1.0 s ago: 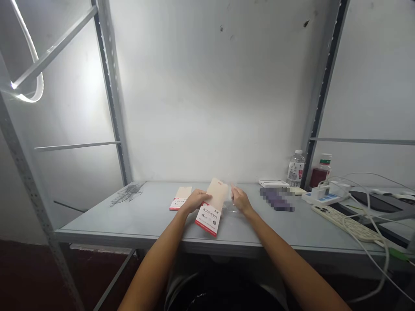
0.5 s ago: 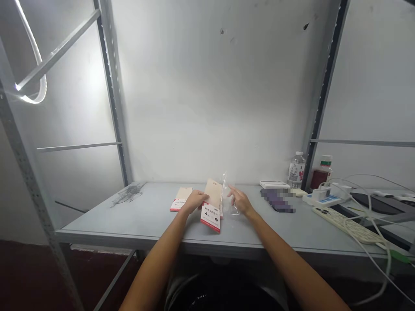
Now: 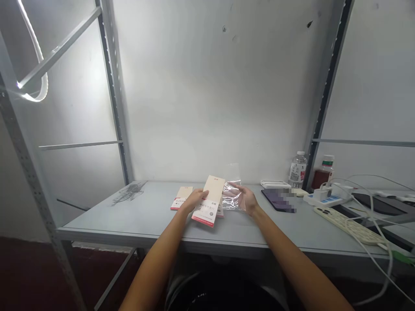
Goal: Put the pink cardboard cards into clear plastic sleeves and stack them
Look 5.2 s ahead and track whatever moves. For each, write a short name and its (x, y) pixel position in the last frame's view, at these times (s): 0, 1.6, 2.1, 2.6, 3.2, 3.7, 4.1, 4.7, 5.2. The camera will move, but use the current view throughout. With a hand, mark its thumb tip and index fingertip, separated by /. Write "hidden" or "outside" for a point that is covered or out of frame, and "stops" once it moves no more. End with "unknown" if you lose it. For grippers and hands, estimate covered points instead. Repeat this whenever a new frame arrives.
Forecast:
pink cardboard card: (209, 201) (205, 193) (205, 192) (210, 196) (219, 199) (217, 198) (219, 194) (216, 199) (215, 201)
clear plastic sleeve: (232, 190) (223, 192) (222, 193) (223, 197) (219, 198) (218, 197) (219, 194) (217, 199) (216, 201)
left hand: (211, 192)/(206, 197) (203, 185)/(203, 191) (202, 184)/(204, 190) (209, 185)/(211, 184) (214, 192)/(207, 181) (209, 185)/(205, 182) (209, 185)/(215, 190) (215, 193)/(215, 200) (209, 190)/(206, 193)
right hand: (237, 186)/(229, 182) (230, 192)/(219, 191) (227, 195)/(217, 193) (221, 197)/(216, 199) (220, 197)/(217, 199) (219, 201)/(216, 202) (222, 195)/(219, 196) (220, 201)/(216, 202) (219, 201)/(224, 209)

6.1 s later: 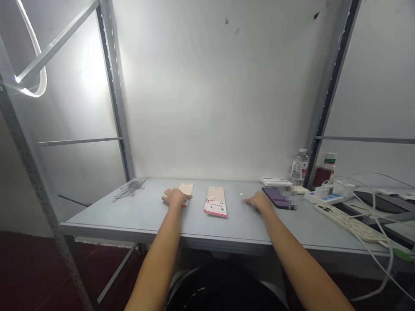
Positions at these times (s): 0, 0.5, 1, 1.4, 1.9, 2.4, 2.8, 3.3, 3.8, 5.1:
pink cardboard card: (185, 193) (191, 184) (216, 192) (212, 191) (212, 192) (212, 187) (211, 185) stops
clear plastic sleeve: (246, 200) (241, 189) (235, 186) (230, 186) (235, 187) (226, 185) (225, 185) (225, 184) stops
left hand: (191, 196)/(179, 193) (189, 184)/(183, 180) (213, 191)/(215, 187) (210, 189)/(211, 186) (211, 187)/(213, 184) (209, 188)/(210, 185) (208, 185)/(209, 182) (207, 182)/(207, 178) stops
right hand: (243, 200)/(252, 199) (242, 185)/(243, 175) (235, 188)/(234, 173) (229, 187)/(233, 173) (235, 182)/(240, 171) (228, 189)/(229, 176) (228, 190)/(227, 179) (226, 190)/(222, 183) (226, 191)/(221, 185) (225, 191)/(219, 186)

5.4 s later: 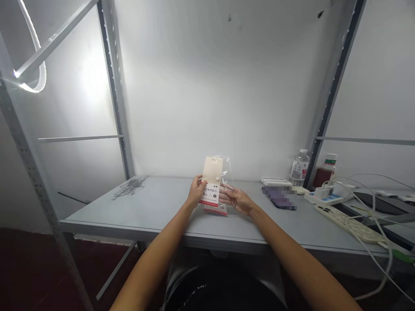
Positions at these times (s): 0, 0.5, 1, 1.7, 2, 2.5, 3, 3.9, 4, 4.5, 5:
pink cardboard card: (212, 181) (212, 180) (211, 181) (211, 183) (212, 184) (215, 186) (220, 194) (221, 196) (220, 196) (218, 193) (218, 202)
clear plastic sleeve: (224, 181) (223, 180) (222, 180) (222, 183) (220, 184) (217, 185) (220, 194) (221, 195) (221, 195) (218, 193) (218, 202)
left hand: (207, 180)/(206, 176) (207, 181)/(205, 176) (205, 181)/(203, 174) (206, 180)/(205, 178) (208, 181)/(205, 179) (215, 186)/(212, 180) (215, 187)/(212, 189) (217, 187)/(216, 194) (217, 188)/(216, 195) (212, 186)/(211, 193) (207, 187)/(201, 198)
right hand: (225, 190)/(220, 184) (226, 191)/(222, 185) (226, 192)/(222, 185) (224, 190)/(217, 192) (222, 192)/(217, 195) (220, 197)/(216, 196) (221, 193)/(219, 196) (222, 191)/(219, 195) (222, 192)/(219, 195) (222, 192)/(223, 199) (230, 190)/(232, 200)

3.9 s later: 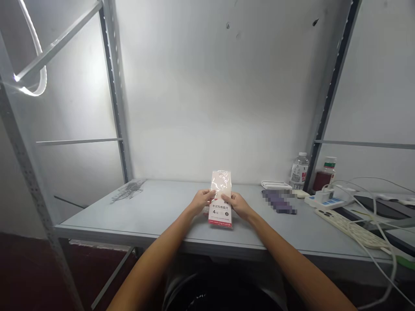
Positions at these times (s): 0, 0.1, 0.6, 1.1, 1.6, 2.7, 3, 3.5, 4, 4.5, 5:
pink cardboard card: (220, 200) (220, 200) (218, 197) (218, 206) (216, 204) (222, 204) (222, 205) (221, 204) (221, 200) (211, 194) (186, 198)
clear plastic sleeve: (221, 199) (221, 199) (218, 196) (218, 206) (217, 204) (223, 205) (223, 206) (222, 206) (223, 201) (227, 198) (239, 207)
left hand: (216, 191)/(216, 198) (217, 192)/(216, 199) (212, 190)/(211, 197) (207, 190)/(201, 201) (209, 196)/(205, 201) (214, 208)/(217, 210) (217, 203)/(216, 209) (214, 200)/(215, 200) (214, 191)/(214, 195) (206, 185)/(204, 193) (186, 193)/(183, 191)
right hand: (222, 195)/(219, 199) (222, 196)/(219, 199) (222, 196)/(223, 203) (230, 194)/(232, 204) (223, 200)/(228, 208) (224, 201)/(227, 205) (222, 200)/(224, 206) (220, 197)/(220, 203) (223, 193)/(220, 195) (229, 191)/(226, 198) (249, 199)/(250, 200)

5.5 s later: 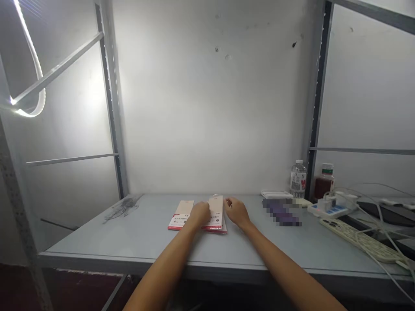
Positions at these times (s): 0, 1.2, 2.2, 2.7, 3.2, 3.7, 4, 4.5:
pink cardboard card: (215, 213) (223, 213) (213, 202) (187, 214) (184, 214) stops
pink cardboard card: hidden hidden (213, 227) (213, 227) (214, 217) (225, 215) (225, 215) (225, 219)
clear plastic sleeve: (217, 213) (224, 211) (232, 203) (247, 210) hidden hidden hidden hidden
clear plastic sleeve: hidden hidden hidden (217, 217) (216, 213) (225, 209) (226, 209) (225, 214)
left hand: (210, 213)/(209, 214) (218, 212)/(218, 217) (207, 197)/(207, 203) (184, 204)/(182, 202) (208, 215)/(208, 217) (219, 212)/(221, 215) (217, 216)/(220, 218) (219, 214)/(219, 221)
right hand: (224, 200)/(224, 207) (225, 209)/(229, 215) (235, 197)/(230, 201) (248, 212)/(256, 213) (231, 202)/(229, 205) (223, 213)/(221, 215) (225, 215)/(223, 218) (225, 218)/(226, 221)

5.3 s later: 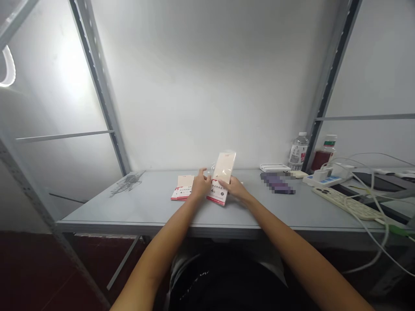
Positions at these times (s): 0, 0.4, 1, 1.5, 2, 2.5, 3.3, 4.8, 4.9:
pink cardboard card: (221, 179) (220, 179) (191, 187) (190, 189) (190, 187) (192, 180) hidden (207, 184) (207, 182)
clear plastic sleeve: (222, 177) (222, 176) (241, 187) (243, 189) (244, 189) (243, 190) (236, 181) (236, 175) (236, 177)
left hand: (210, 176)/(208, 170) (214, 174)/(215, 178) (189, 180)/(187, 180) (195, 181)/(183, 183) (193, 187)/(184, 184) (195, 176)/(192, 176) unknown
right hand: (219, 182)/(217, 181) (221, 178)/(220, 176) (244, 182)/(246, 181) (243, 180)/(253, 184) (242, 185)/(252, 187) (242, 185)/(251, 188) (243, 174)/(243, 178) (238, 170)/(241, 171) (237, 169)/(240, 170)

